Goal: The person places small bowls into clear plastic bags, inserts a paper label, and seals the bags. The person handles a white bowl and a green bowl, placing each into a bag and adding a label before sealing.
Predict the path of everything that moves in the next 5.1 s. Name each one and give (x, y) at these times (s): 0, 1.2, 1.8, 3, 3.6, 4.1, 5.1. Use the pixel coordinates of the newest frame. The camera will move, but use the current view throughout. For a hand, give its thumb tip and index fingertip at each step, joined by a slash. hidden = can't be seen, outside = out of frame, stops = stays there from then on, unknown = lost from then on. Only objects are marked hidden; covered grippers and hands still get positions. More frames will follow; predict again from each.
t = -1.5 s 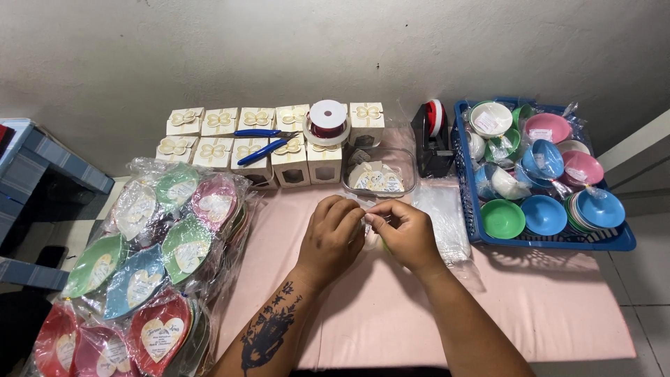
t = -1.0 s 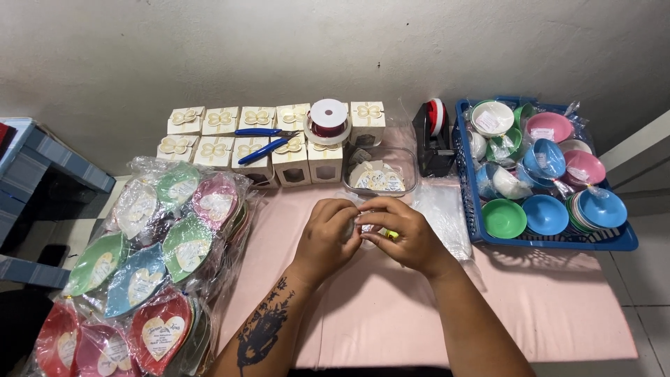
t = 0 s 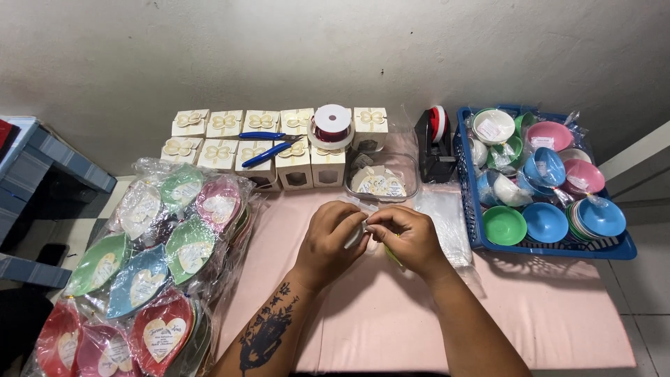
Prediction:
white bowl in clear plastic bag: (354, 236) (354, 246) (356, 233) (353, 240) (358, 255) (366, 262) (362, 258)
left hand: (367, 229)/(366, 216) (344, 216)/(367, 219) (368, 241)/(368, 214) (368, 241)/(369, 218) (374, 242)/(372, 237) (374, 243)/(378, 246) (372, 239)/(374, 233)

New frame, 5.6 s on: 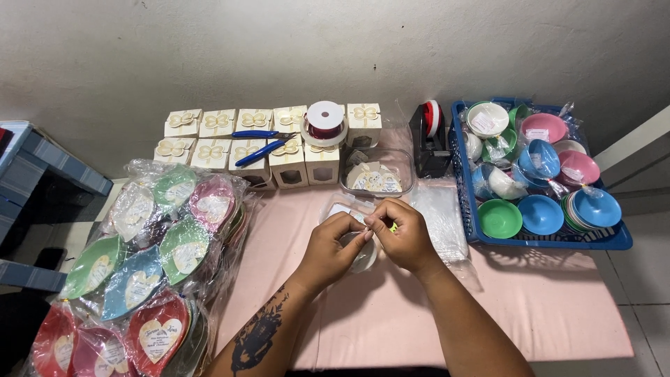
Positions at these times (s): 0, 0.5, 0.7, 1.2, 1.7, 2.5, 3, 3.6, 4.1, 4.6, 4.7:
small gold twist tie: hidden hidden hidden hidden hidden hidden hidden (388, 219) (366, 224) stops
left hand: (370, 235)/(366, 234) (368, 235)/(370, 235) (368, 236)/(370, 238) (363, 233)/(365, 235) (370, 232)/(370, 228) (361, 224)/(360, 225) stops
right hand: (365, 217)/(372, 224) (368, 216)/(376, 228) (369, 216)/(377, 230) (363, 228)/(368, 228) (371, 222)/(376, 228) (408, 228)/(408, 230) (401, 234)/(405, 235) (392, 220)/(392, 218) (368, 222)/(369, 222) (369, 222)/(367, 216) (368, 223)/(365, 218)

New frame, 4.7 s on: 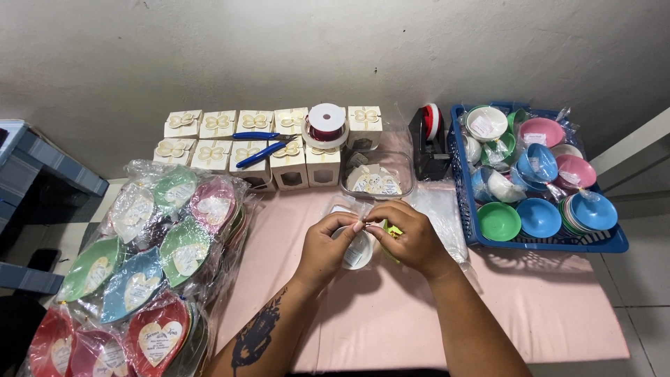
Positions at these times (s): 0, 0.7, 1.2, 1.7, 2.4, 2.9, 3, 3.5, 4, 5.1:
right hand: (369, 225)/(366, 220) (369, 236)/(365, 224) (371, 225)/(371, 218) (371, 233)/(370, 207) (370, 233)/(370, 223) (366, 226)/(368, 220) (366, 225)/(368, 220) (365, 225)/(368, 218) (367, 227)/(372, 220) (371, 226)/(369, 224)

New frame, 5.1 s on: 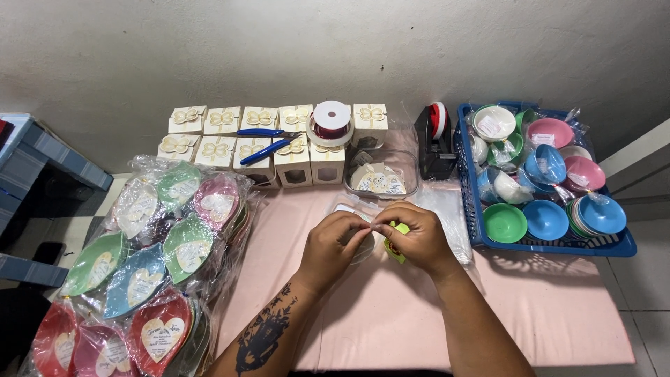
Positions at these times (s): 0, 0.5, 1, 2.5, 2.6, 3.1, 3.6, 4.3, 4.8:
small gold twist tie: (372, 227) (370, 227) (372, 222) (356, 218) (352, 218) (345, 215) (359, 217) stops
left hand: (368, 230)/(368, 226) (369, 230)/(369, 226) (366, 228)/(364, 225) (353, 218)/(352, 218) (348, 216)/(347, 218) (342, 215)/(342, 219) (360, 220)/(360, 222) (360, 215)/(360, 217) (360, 217)/(358, 213)
right hand: (376, 226)/(374, 224) (374, 227)/(375, 225) (376, 221)/(373, 214) (367, 218)/(365, 212) (361, 225)/(357, 217) (358, 234)/(351, 215) (362, 231)/(362, 213) (366, 220)/(365, 216) (367, 221)/(366, 220)

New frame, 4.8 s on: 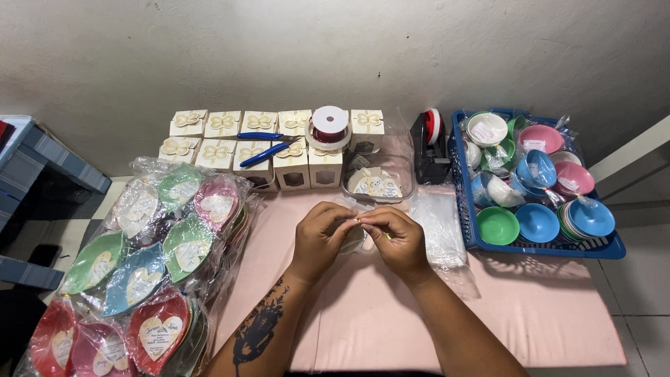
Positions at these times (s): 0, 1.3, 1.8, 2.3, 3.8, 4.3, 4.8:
white bowl in clear plastic bag: (353, 238) (357, 245) (352, 246) (362, 242) (489, 162) stops
left hand: (356, 220)/(354, 215) (359, 228)/(356, 231) (357, 226)/(357, 217) (350, 225)/(356, 220) (351, 229)/(360, 224) (360, 236)/(367, 232) (433, 292)/(439, 263)
right hand: (363, 223)/(362, 222) (365, 221)/(365, 220) (367, 229)/(368, 214) (378, 219)/(380, 217) (518, 157)/(542, 147) (475, 269)/(473, 266) (456, 279)/(453, 257)

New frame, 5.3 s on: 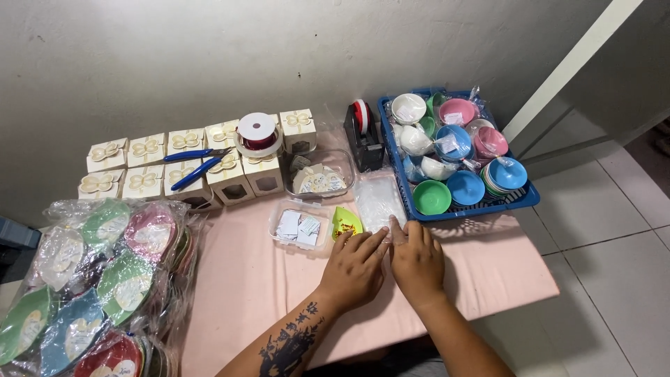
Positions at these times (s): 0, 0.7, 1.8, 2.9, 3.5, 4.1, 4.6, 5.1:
empty clear plastic bag: hidden (380, 209) (382, 210) (425, 251) (316, 212) (308, 217) stops
left hand: (380, 264)/(389, 243) (375, 264)/(382, 245) (382, 266)/(393, 246) (373, 262)/(383, 240) (301, 213)/(298, 205) (309, 223)/(314, 216) (284, 216)/(292, 210) (277, 218)/(288, 206)
right hand: (397, 234)/(392, 222) (406, 239)/(399, 234) (405, 241)/(403, 242) (472, 282)/(459, 284) (333, 206)/(329, 194) (327, 205)/(323, 203) (332, 202)/(327, 200) (331, 201)/(326, 197)

